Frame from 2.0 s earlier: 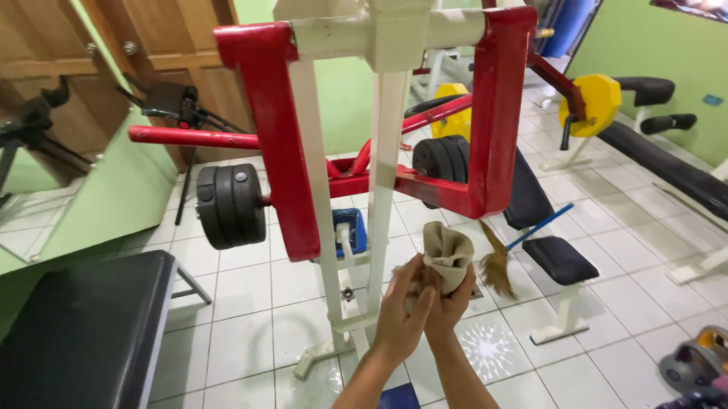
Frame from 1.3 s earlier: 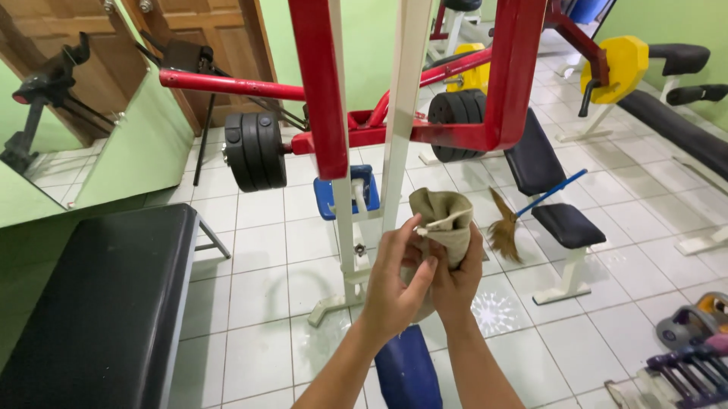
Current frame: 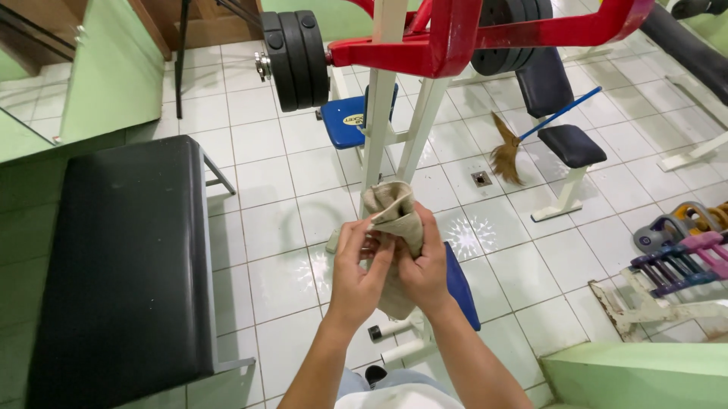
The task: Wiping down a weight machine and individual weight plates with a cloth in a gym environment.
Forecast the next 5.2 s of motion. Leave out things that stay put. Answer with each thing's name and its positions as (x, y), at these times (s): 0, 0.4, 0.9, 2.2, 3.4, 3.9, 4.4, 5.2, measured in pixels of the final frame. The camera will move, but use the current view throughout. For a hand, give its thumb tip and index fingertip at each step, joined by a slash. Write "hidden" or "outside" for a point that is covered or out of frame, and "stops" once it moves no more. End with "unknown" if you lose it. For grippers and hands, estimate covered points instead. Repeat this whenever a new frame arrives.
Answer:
beige cloth: (397, 223) (349, 209) (293, 190) (259, 103) (286, 55) (300, 60) outside outside
left hand: (392, 244)/(383, 212) (343, 224)/(338, 198) (286, 201)/(287, 180) (246, 109)/(252, 91) (260, 48)/(269, 39) (248, 36)/(263, 14) outside outside
right hand: (389, 238)/(401, 203) (347, 224)/(356, 189) (293, 203)/(304, 172) (256, 113)/(275, 98) (288, 74)/(309, 66) (286, 61)/(319, 61) (213, 1)/(230, 5) outside

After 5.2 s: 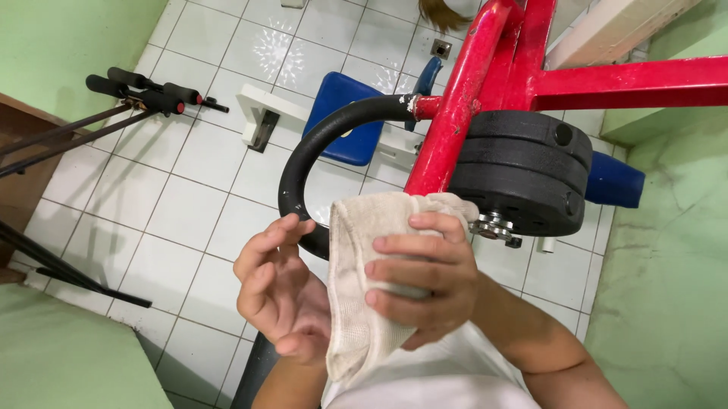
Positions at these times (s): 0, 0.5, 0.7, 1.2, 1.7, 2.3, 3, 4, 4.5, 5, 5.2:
beige cloth: (375, 267) (391, 221) (392, 264) (439, 175) (454, 112) (423, 252) (482, 151) (525, 307) (634, 264) (627, 240) (575, 274)
left hand: (280, 349)/(273, 266) (305, 312)/(292, 251) (264, 306)/(269, 236) (471, 351)/(481, 309) (423, 317)/(450, 302) (388, 328)/(403, 278) (424, 270)/(444, 247) (459, 286)/(499, 297) (478, 260)/(509, 266) (472, 283)/(517, 285) (470, 262)/(511, 264)
right hand: (393, 346)/(369, 296) (410, 261)/(393, 221) (422, 328)/(391, 276) (458, 193)/(441, 161) (449, 113)/(452, 76) (417, 337)/(404, 295) (478, 197)/(469, 139) (450, 347)/(524, 289) (574, 292)/(627, 243) (579, 258)/(604, 206) (505, 318)/(514, 277)

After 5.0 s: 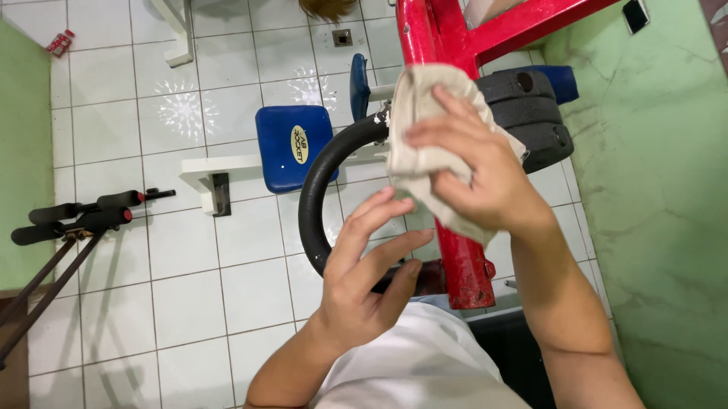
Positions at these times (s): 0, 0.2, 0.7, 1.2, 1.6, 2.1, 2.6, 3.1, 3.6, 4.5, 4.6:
beige cloth: (438, 148) (443, 193) (482, 266) (562, 225) (579, 249) (526, 241) (522, 243) (551, 232) (509, 256) (495, 232) (492, 232)
left hand: (417, 265)/(425, 240) (399, 261)/(410, 236) (415, 248)/(423, 217) (483, 278)/(505, 232) (485, 271)/(501, 234) (474, 268)/(487, 230) (464, 260)/(476, 227) (499, 304)/(507, 238) (496, 295)/(492, 259) (492, 298)/(502, 244) (509, 303)/(518, 247)
right hand: (439, 180)/(409, 150) (455, 253)/(429, 232) (458, 353)/(450, 308) (534, 268)/(547, 227) (525, 263)/(533, 268) (483, 240)/(508, 235) (457, 245)/(486, 224) (501, 272)/(513, 236) (486, 262)/(505, 237) (518, 272)/(522, 220) (521, 275)/(526, 218)

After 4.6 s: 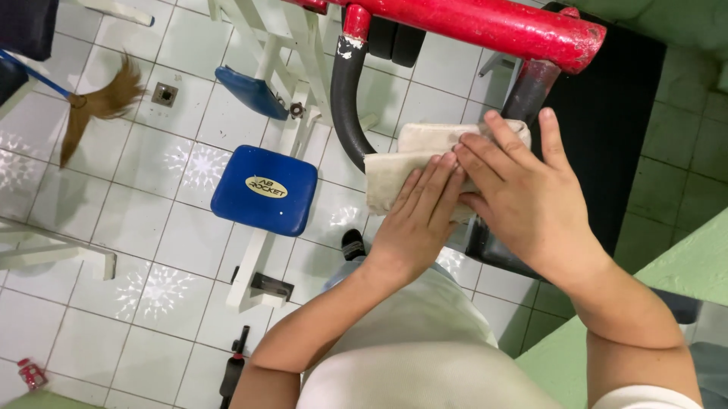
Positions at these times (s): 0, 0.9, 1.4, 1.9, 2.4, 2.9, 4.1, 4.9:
beige cloth: (432, 161) (408, 181) (377, 140) (376, 151) (374, 130) (388, 96) (408, 154) (444, 167)
left hand: (456, 227)/(458, 172) (440, 227)/(445, 210) (384, 176)/(387, 179) (393, 190)/(355, 147) (380, 152)/(337, 111) (385, 97)/(345, 65) (392, 201)/(387, 165) (412, 201)/(409, 166)
right hand: (464, 199)/(461, 141) (450, 217)/(442, 184) (388, 190)/(396, 161) (396, 227)/(397, 183) (394, 238)/(396, 194) (402, 236)/(403, 204) (406, 221)/(397, 176) (422, 199)/(412, 177)

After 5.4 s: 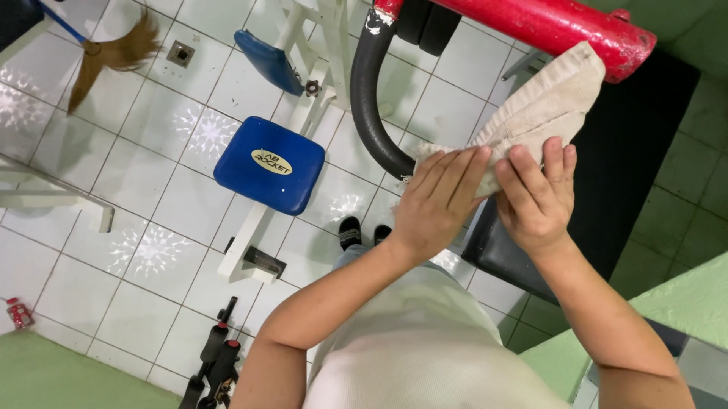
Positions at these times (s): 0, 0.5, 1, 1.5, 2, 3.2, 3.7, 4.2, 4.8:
beige cloth: (526, 131) (429, 153) (404, 64) outside outside outside outside outside outside
left hand: (491, 188)/(490, 148) (395, 185)/(397, 142) (360, 75)/(373, 16) (357, 34)/outside outside outside (424, 13)/outside (416, 8)/outside (418, 5)/outside
right hand: (496, 175)/(491, 163) (412, 196)/(401, 160) (370, 104)/(381, 57) (347, 31)/outside outside outside (435, 6)/outside outside outside

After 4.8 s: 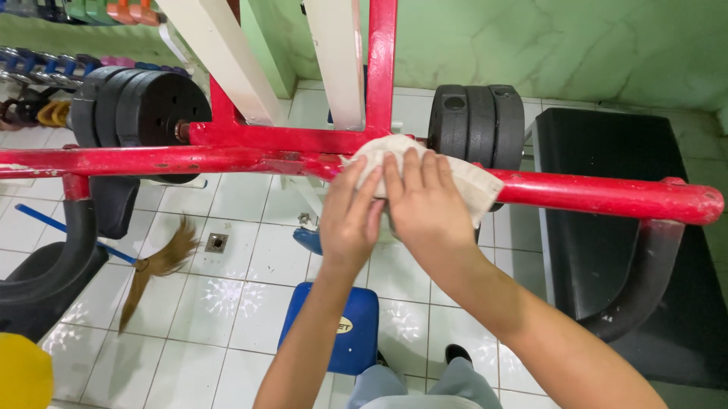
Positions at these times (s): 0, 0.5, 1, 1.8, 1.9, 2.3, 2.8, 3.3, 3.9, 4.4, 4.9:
beige cloth: (419, 180) (439, 174) (419, 182) (409, 174) (405, 179) (395, 169) (400, 173) (392, 171) stops
left hand: (385, 196)/(380, 168) (410, 199)/(406, 177) (372, 204)/(372, 173) (370, 183)/(366, 166) (364, 182)/(367, 167) (367, 181)/(368, 176) (361, 177)/(367, 169) (354, 178)/(364, 172) (355, 176)/(363, 168) (347, 176)/(358, 167) (364, 188)/(368, 174)
right hand: (400, 184)/(390, 152) (432, 195)/(415, 159) (394, 196)/(391, 155) (381, 189)/(379, 151) (377, 185)/(376, 154) (374, 182)/(370, 157) (372, 172)/(374, 153) (366, 176)/(366, 156) (364, 173)/(364, 154) (355, 173)/(359, 153) (372, 187)/(364, 164)

